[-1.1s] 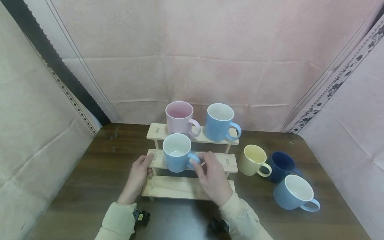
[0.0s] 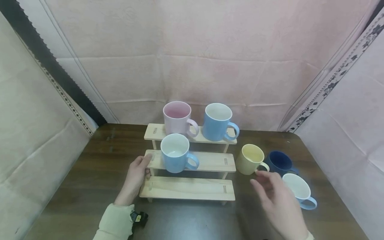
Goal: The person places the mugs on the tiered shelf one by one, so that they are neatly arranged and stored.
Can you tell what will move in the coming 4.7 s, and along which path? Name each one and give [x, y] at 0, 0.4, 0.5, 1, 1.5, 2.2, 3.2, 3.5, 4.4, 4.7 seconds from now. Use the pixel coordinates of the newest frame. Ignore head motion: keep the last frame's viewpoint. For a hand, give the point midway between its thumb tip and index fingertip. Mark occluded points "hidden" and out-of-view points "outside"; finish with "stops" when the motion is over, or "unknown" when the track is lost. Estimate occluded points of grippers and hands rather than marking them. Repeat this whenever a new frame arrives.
light blue mug with white interior: [294, 189] [294, 189] [294, 189] [294, 189] [294, 189] [291, 191] [290, 192] [290, 192] [286, 191] [285, 189]
right hand: [253, 178] [297, 191] [306, 196] [318, 202] [317, 206] [314, 199] [310, 204] [310, 206] [305, 206] [304, 205]

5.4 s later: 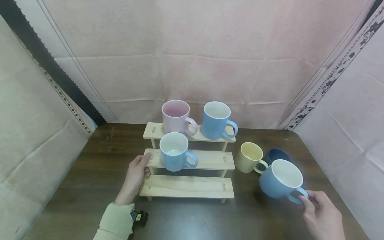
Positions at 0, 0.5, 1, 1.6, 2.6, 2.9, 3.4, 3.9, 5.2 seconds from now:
light blue mug with white interior: [281, 179] [272, 173] [260, 169] [243, 163] [221, 155] [219, 154] stops
right hand: [300, 195] [292, 189] [279, 184] [262, 175] [238, 165] [236, 163] [234, 162] [233, 161] [262, 166]

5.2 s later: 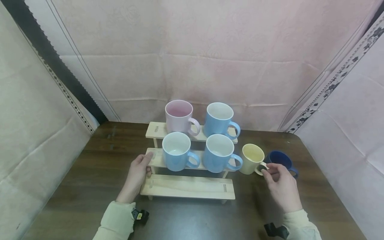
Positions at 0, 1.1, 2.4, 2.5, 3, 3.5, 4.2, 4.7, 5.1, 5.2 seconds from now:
pale yellow mug: [251, 159] [252, 159] [251, 160] [251, 161] [252, 161] [253, 162] [256, 164] stops

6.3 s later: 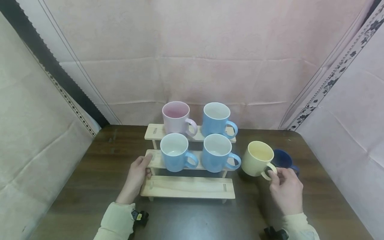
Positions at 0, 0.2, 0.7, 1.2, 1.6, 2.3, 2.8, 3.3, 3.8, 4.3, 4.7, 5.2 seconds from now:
pale yellow mug: [257, 159] [260, 160] [263, 169] [262, 175] [255, 180] [236, 184] [215, 187] [196, 185] [185, 185] [181, 184] [178, 185] [177, 186]
right hand: [270, 171] [274, 174] [280, 185] [281, 192] [276, 198] [257, 195] [234, 196] [214, 194] [204, 195] [198, 194] [196, 195] [193, 197]

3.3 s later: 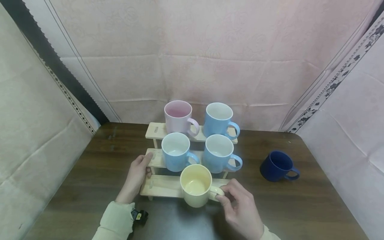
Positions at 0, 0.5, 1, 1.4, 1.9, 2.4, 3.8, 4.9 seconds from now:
pale yellow mug: [196, 185] [186, 185] [181, 184] [179, 185] stops
right hand: [215, 195] [204, 196] [199, 195] [196, 195] [194, 197] [193, 199] [210, 192] [274, 168]

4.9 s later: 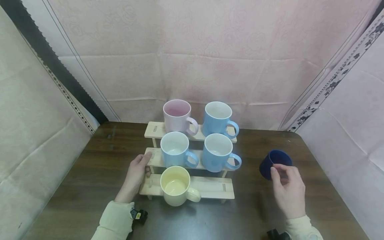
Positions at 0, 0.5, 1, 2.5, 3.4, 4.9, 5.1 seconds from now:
navy blue mug: [275, 163] [275, 163] [275, 163] [276, 166] [277, 168] [274, 170] [273, 171]
right hand: [273, 167] [294, 167] [293, 169] [293, 172] [293, 177] [289, 182] [290, 182]

